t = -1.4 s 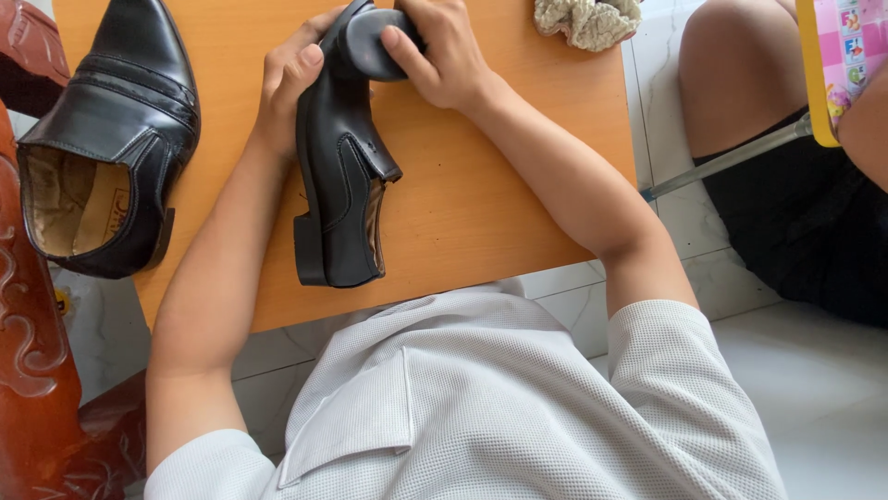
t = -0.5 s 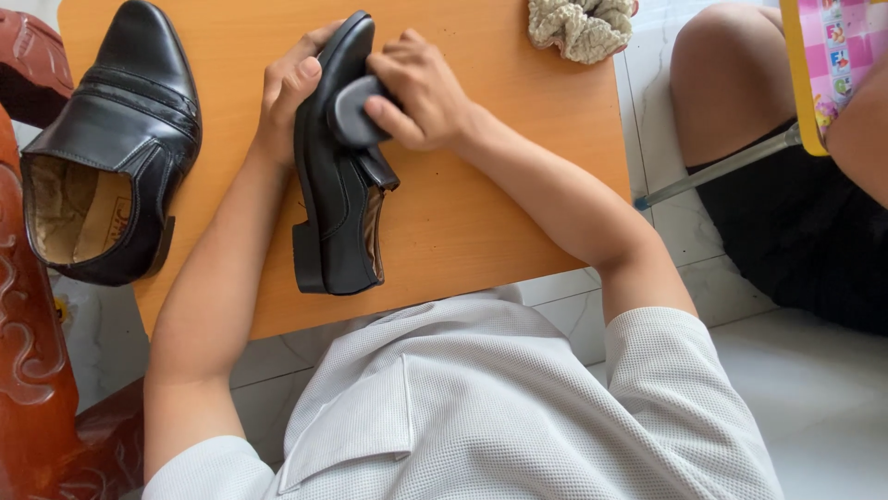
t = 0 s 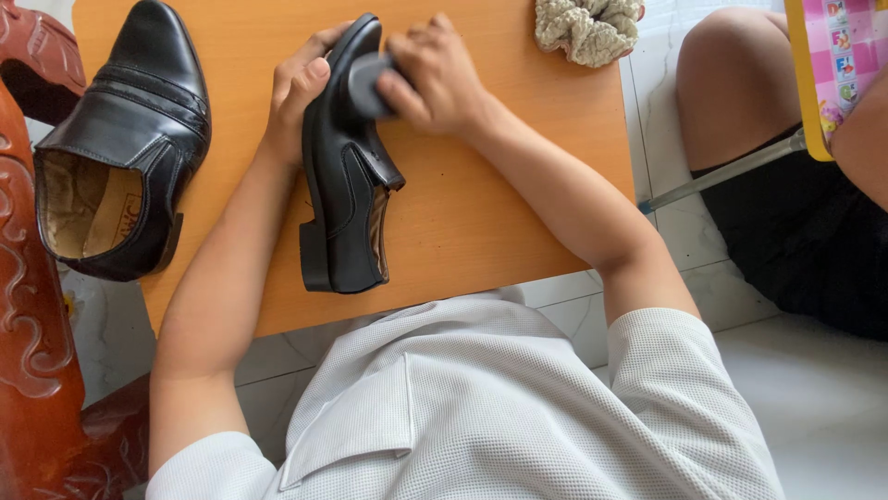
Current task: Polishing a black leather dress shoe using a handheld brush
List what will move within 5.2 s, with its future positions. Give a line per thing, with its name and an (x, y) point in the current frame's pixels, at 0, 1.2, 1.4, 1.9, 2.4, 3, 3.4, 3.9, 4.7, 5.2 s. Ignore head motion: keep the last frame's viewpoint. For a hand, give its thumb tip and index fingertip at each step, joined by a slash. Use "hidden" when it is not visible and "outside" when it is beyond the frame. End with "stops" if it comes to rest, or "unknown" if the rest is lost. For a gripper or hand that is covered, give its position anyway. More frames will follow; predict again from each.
plain black leather loafer: (347, 161) (346, 159) (346, 157) (345, 159) (342, 155) (336, 152) (322, 149) (325, 145) stops
black oval shoe polishing brush: (370, 86) (373, 70) (377, 68) (366, 98) (375, 38) (380, 40) (350, 89) (360, 47) (379, 26) (369, 44)
left hand: (324, 63)/(359, 28) (327, 63)/(364, 23) (325, 61)/(361, 22) (322, 59)/(360, 23) (320, 57)/(357, 29) (317, 52)/(357, 19) (288, 44)/(322, 29) (291, 42)/(326, 23) (296, 45)/(326, 25) (293, 44)/(321, 34)
right hand: (374, 82)/(399, 77) (380, 61)/(405, 65) (385, 59)/(403, 65) (372, 89)/(394, 89) (390, 24)/(413, 45) (397, 30)/(394, 19) (349, 123)/(360, 68) (362, 87)/(395, 64) (372, 71)/(388, 16) (365, 87)/(369, 3)

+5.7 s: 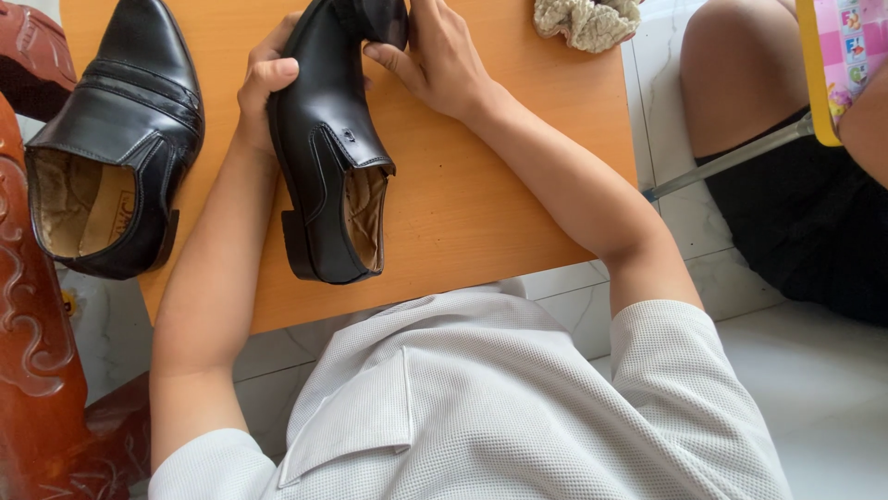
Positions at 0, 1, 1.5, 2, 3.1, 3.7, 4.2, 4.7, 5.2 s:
plain black leather loafer: (326, 136) (321, 123) (319, 111) stops
black oval shoe polishing brush: (379, 19) (362, 26) (375, 14) (364, 41) (357, 48) (367, 24) (360, 52) (363, 26) (385, 12)
left hand: (296, 66)/(335, 27) (281, 47)/(319, 21) (278, 61)/(311, 44) (282, 62)/(324, 9) (283, 64)/(319, 11) (285, 62)/(323, 8) (286, 61)/(326, 16) (283, 65)/(317, 25) (284, 61)/(318, 27)
right hand: (372, 44)/(397, 12) (357, 69)/outside (365, 40)/(387, 0) (357, 79)/(360, 1) (356, 89)/(352, 4) (368, 58)/(368, 3) (356, 86)/(355, 9) (356, 60)/outside (370, 29)/outside

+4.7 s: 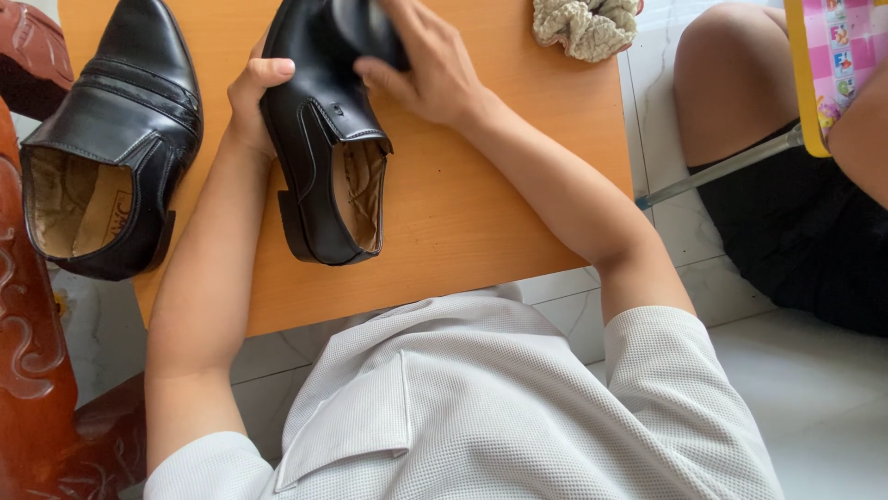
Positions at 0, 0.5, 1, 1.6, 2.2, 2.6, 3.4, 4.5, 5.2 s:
black oval shoe polishing brush: (366, 31) (388, 17) (379, 27) (387, 22) (369, 49) (367, 55) (368, 51) (359, 50) (366, 41)
right hand: (359, 63)/outside (373, 33)/outside (364, 65)/(384, 17) (375, 41)/(402, 19) (363, 80)/(368, 5) (369, 101)/(357, 13) (363, 87)/(359, 11) (357, 90)/(355, 3) (362, 85)/outside

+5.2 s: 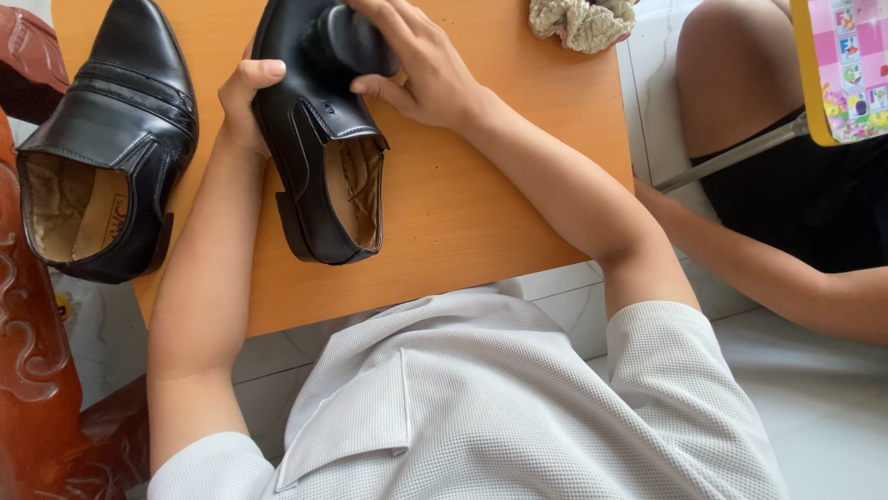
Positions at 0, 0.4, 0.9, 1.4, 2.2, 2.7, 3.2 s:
black oval shoe polishing brush: (357, 40) (352, 46) (373, 18) (359, 28) (362, 39) (360, 44) (373, 36)
right hand: (353, 85)/outside (348, 86)/(344, 0) (364, 40)/(386, 12) (353, 71)/outside (355, 80)/(361, 7) (353, 88)/(359, 12) (363, 57)/(387, 37)

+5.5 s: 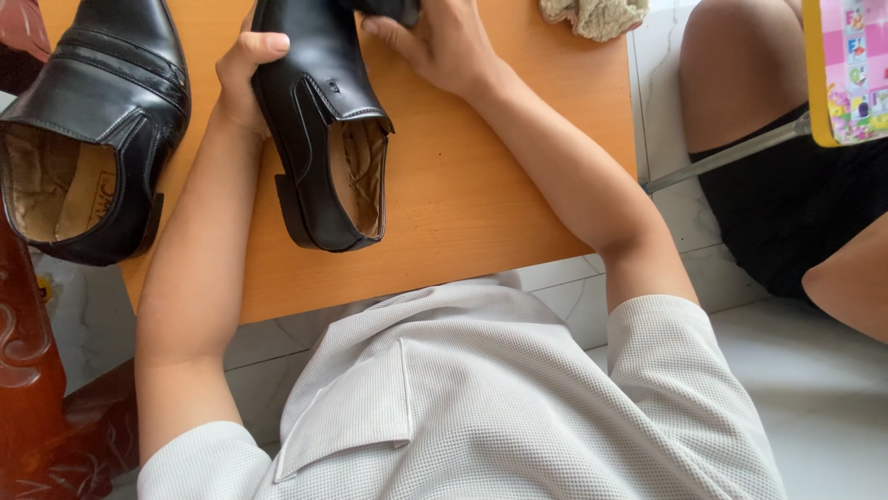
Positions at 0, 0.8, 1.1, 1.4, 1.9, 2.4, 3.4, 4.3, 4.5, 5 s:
black oval shoe polishing brush: (387, 10) (358, 27) (359, 11) (368, 5) outside outside outside (367, 6) outside (367, 47)
left hand: (278, 44)/(303, 18) (277, 45)/(310, 4) (277, 41)/outside (282, 46)/outside (285, 45)/outside (285, 46)/outside (283, 45)/outside (282, 47)/(314, 13) (269, 42)/(302, 38) (284, 10)/outside
right hand: (366, 32)/(401, 11) (353, 60)/outside (353, 48)/outside (358, 44)/outside (366, 30)/outside (364, 37)/outside (363, 11)/outside (360, 39)/outside (377, 18)/outside (367, 72)/outside

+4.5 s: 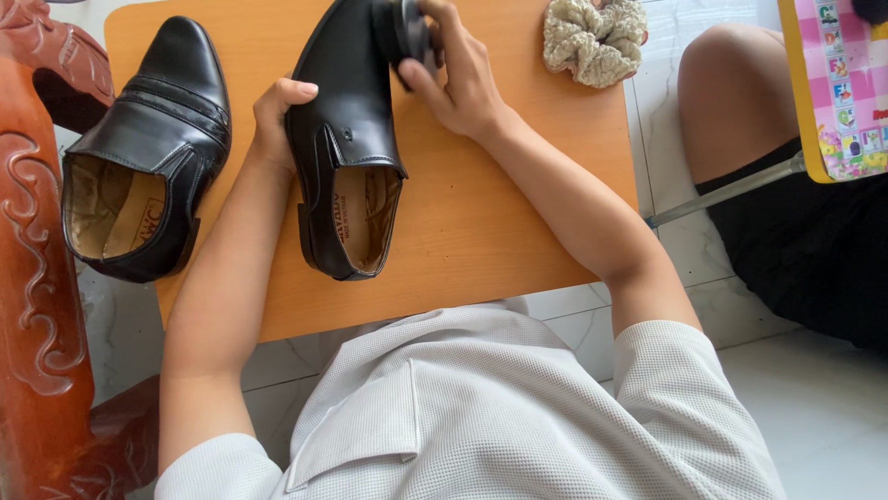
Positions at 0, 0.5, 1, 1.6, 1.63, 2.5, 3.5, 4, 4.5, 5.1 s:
plain black leather loafer: (344, 133) (335, 132) (337, 150) (345, 156) stops
black oval shoe polishing brush: (408, 33) (392, 92) (400, 81) (399, 41) (399, 44) (397, 85) (401, 47) (394, 81) (400, 57) (393, 71)
left hand: (305, 88)/(333, 84) (322, 62)/(319, 43) (344, 76)/(336, 62) (352, 85)/(340, 72) (352, 84)/(339, 72) (351, 82)/(343, 68) (361, 91)/(350, 69) (361, 92)/(348, 69) (363, 92)/(349, 70) (355, 88)/(341, 68)
right hand: (401, 68)/(411, 15) (391, 114)/(385, 53) (394, 122)/(392, 52) (399, 70)/(403, 24) (399, 75)/(402, 27) (389, 107)/(391, 46) (394, 74)/(398, 29) (392, 97)/(392, 39) (395, 82)/(396, 35) (393, 104)/(391, 47)

